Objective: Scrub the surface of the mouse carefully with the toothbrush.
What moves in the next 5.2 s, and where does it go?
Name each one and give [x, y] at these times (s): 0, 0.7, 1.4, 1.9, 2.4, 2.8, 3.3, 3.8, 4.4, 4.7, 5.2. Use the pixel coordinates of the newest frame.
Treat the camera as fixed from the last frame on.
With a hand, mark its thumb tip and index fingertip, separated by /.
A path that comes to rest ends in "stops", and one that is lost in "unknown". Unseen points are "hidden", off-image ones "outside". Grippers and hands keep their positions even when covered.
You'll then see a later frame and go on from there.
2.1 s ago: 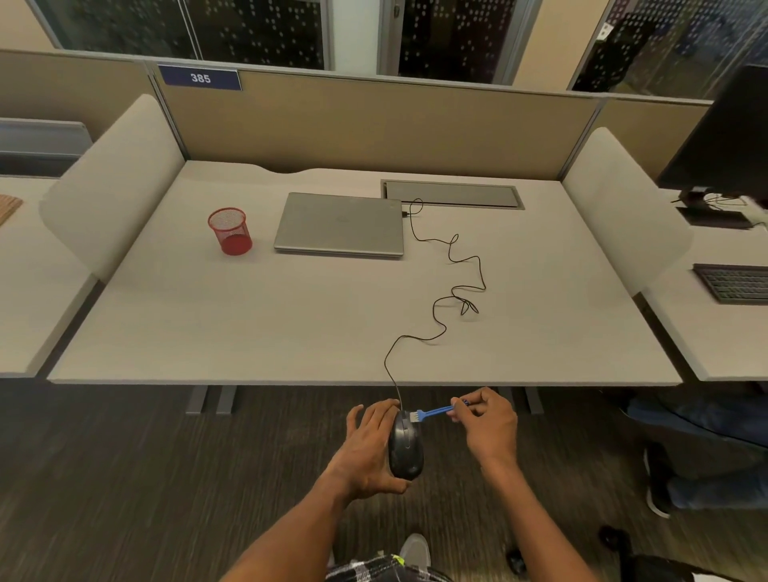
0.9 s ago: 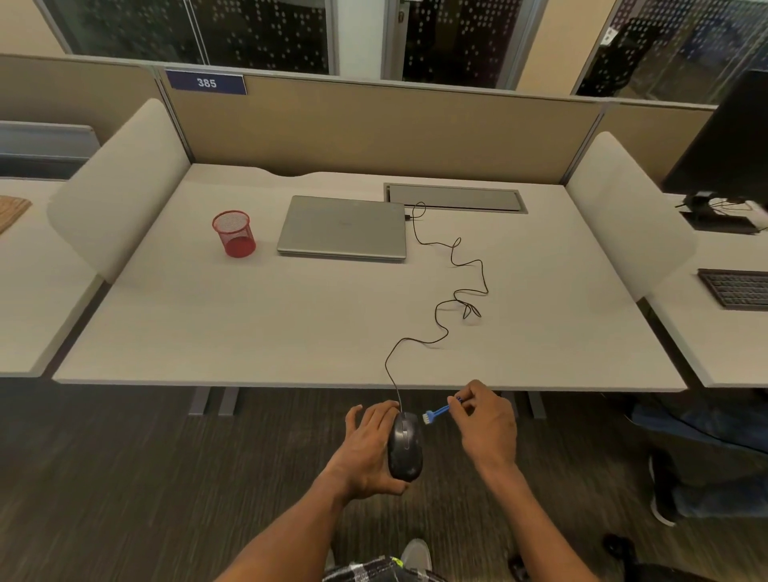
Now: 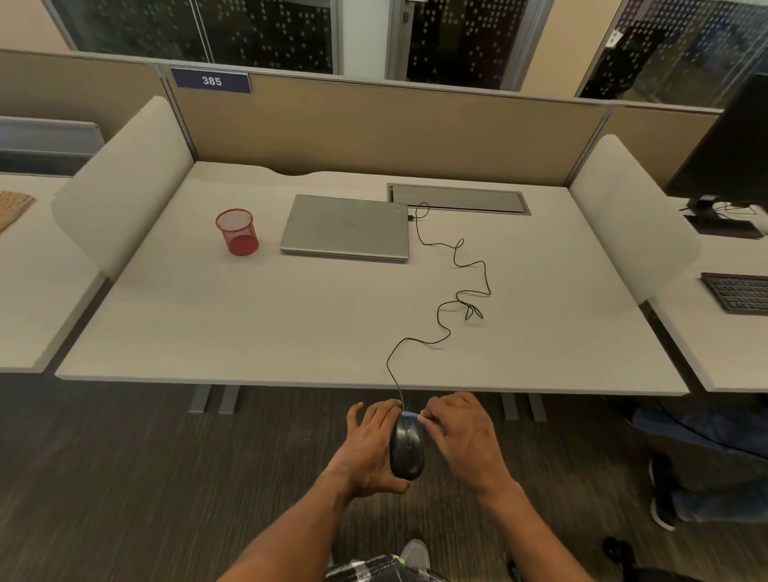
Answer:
black wired mouse: [407, 448] [400, 441] [405, 448] [406, 448] [407, 448] [405, 449] [408, 459] [410, 461] [409, 465] [412, 464] [406, 459]
small blue toothbrush: [419, 416] [426, 435] [440, 434] [430, 461] [458, 460] [448, 473] [463, 435] [438, 430] [435, 432] [432, 425] [424, 447]
left hand: [414, 482]/[401, 405] [409, 476]/[392, 402] [412, 485]/[398, 406] [414, 485]/[398, 407] [416, 484]/[400, 406] [417, 486]/[399, 409] [417, 494]/[403, 414] [419, 497]/[406, 416] [414, 503]/[406, 421] [416, 502]/[407, 420] [413, 495]/[400, 415]
right hand: [419, 425]/[425, 426] [431, 449]/[433, 446] [442, 442]/[447, 440] [442, 460]/[449, 462] [465, 471]/[470, 472] [464, 476]/[470, 479] [474, 432]/[478, 436] [454, 420]/[460, 422] [443, 420]/[448, 423] [439, 412]/[444, 413] [430, 430]/[434, 432]

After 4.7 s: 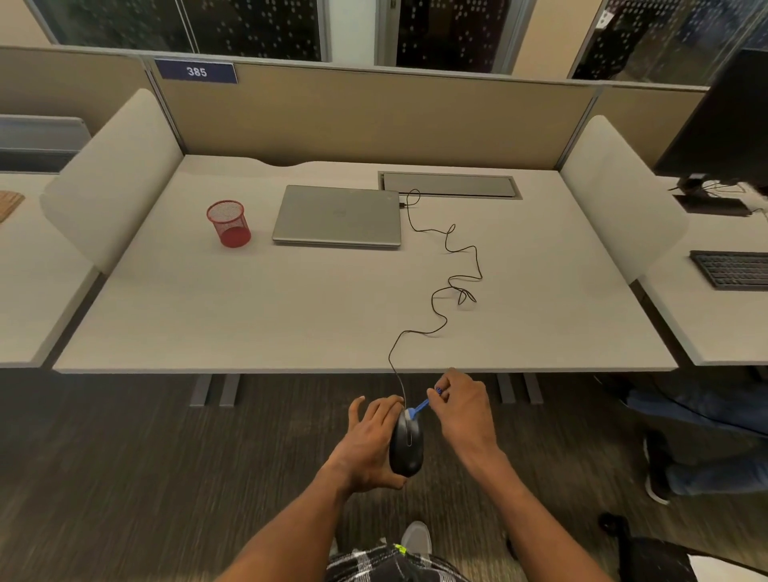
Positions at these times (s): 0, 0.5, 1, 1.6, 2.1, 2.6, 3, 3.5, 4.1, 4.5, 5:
black wired mouse: [407, 443] [401, 438] [403, 437] [402, 438] [404, 439] [404, 434] [403, 431] [401, 427] [399, 427] [402, 429] [404, 431]
small blue toothbrush: [425, 403] [417, 424] [422, 401] [428, 389] [425, 396] [443, 388] [416, 422] [437, 431] [418, 425] [423, 422] [423, 405]
left hand: [412, 478]/[402, 401] [408, 472]/[394, 397] [410, 471]/[398, 396] [409, 473]/[397, 397] [409, 472]/[397, 397] [410, 468]/[398, 393] stops
right hand: [431, 391]/[436, 392] [422, 409]/[427, 410] [429, 391]/[435, 393] [442, 384]/[447, 384] [438, 387]/[444, 388] [448, 389]/[452, 390] [422, 419]/[426, 418] [439, 427]/[442, 426] [433, 419]/[439, 421] [435, 414]/[440, 415] [434, 401]/[440, 403]

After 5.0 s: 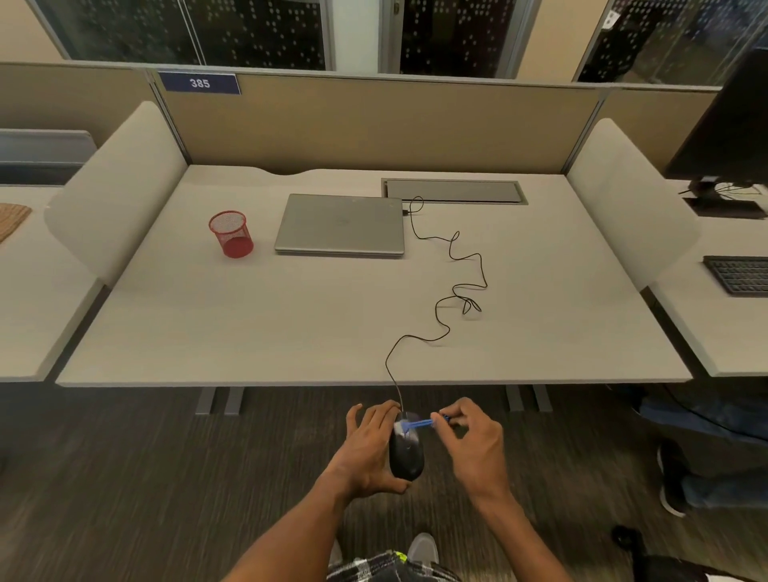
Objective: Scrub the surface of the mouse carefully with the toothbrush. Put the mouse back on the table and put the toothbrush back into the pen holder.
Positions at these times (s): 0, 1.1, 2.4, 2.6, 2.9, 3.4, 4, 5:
black wired mouse: [407, 448] [429, 436] [412, 341] [401, 325] [393, 311] stops
small blue toothbrush: [425, 422] [489, 422] [500, 409] [495, 405] [480, 388] [465, 356] [451, 339] [295, 217]
left hand: [413, 482]/[398, 403] [444, 470]/[419, 397] [422, 372]/[401, 315] [409, 352]/[393, 301] [401, 332]/[385, 294] [395, 327]/[385, 290] [392, 320]/[373, 281] [279, 281]/[271, 261]
right hand: [437, 418]/[443, 421] [498, 422]/[505, 422] [515, 410]/[522, 408] [508, 406]/[516, 406] [492, 392]/[500, 392] [474, 356]/[481, 358] [462, 339]/[468, 339] [306, 209]/[305, 208]

